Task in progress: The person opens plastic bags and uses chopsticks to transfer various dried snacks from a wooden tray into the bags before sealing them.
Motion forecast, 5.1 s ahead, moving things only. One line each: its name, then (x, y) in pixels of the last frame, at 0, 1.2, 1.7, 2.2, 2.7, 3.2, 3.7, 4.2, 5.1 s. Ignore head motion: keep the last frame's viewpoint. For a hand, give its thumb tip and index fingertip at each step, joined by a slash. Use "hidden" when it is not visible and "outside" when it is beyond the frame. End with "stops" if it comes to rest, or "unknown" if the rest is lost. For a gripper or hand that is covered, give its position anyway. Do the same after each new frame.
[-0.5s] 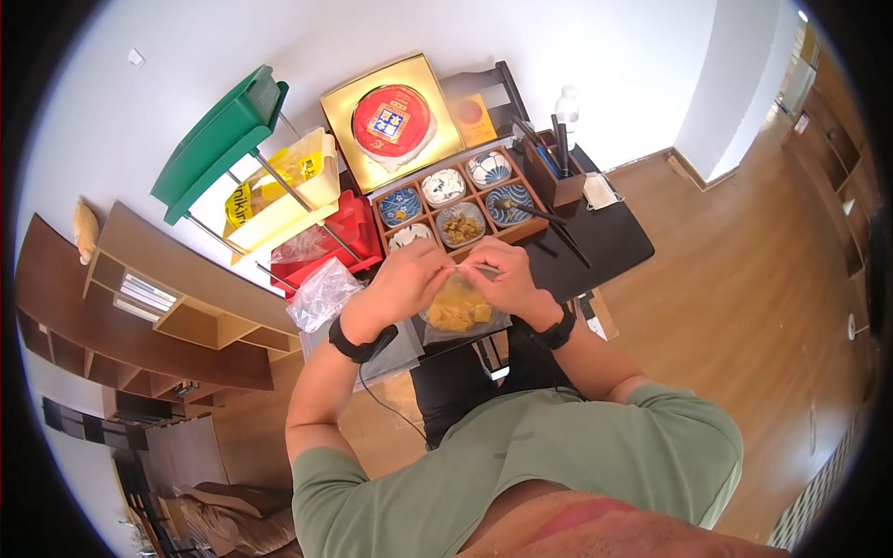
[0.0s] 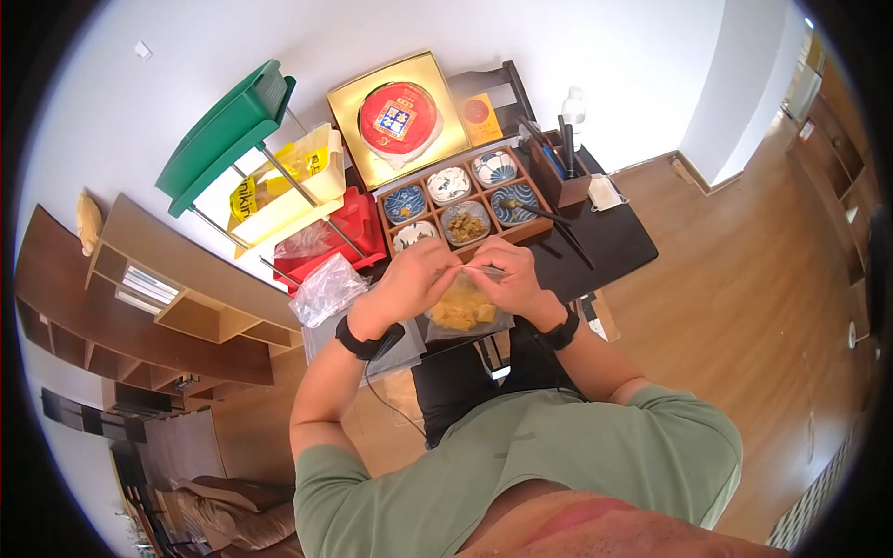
clear zip bag of yellow dried snacks: (465, 304) (464, 302) (461, 300) (457, 295) (450, 273) (457, 277) (457, 277) (455, 284) (441, 289)
left hand: (454, 271)/(455, 266) (451, 269)/(448, 268) (429, 267)/(429, 262) (398, 268)/(388, 267) (399, 239)/(399, 236) (434, 242)/(434, 236) (432, 236)/(431, 230) (446, 244)/(446, 236) (423, 256)/(398, 252)
right hand: (470, 269)/(473, 265) (470, 266)/(475, 263) (477, 263)/(481, 260) (480, 249)/(484, 247) (473, 218)/(473, 215) (479, 234)/(481, 228) (473, 232)/(475, 226) (466, 238)/(466, 231) (463, 252)/(460, 244)

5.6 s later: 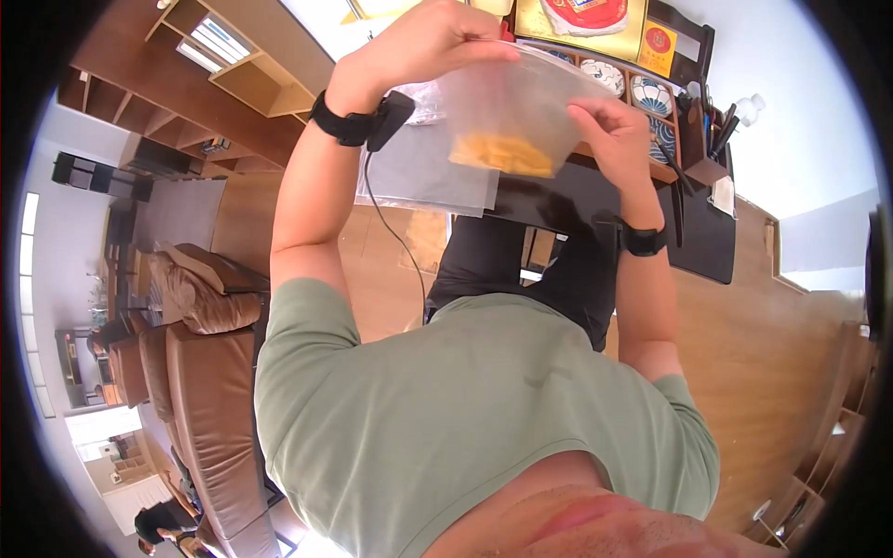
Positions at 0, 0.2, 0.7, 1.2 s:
clear zip bag of yellow dried snacks: (511, 114) (485, 111) (472, 127) (475, 142)
left hand: (502, 57)/(483, 53) (469, 57)/(455, 45) (445, 115)/(416, 112) (436, 161)/(439, 158)
right hand: (567, 113)/(565, 107) (559, 120)/(556, 114) (614, 263)/(614, 261) (600, 383)/(608, 384)

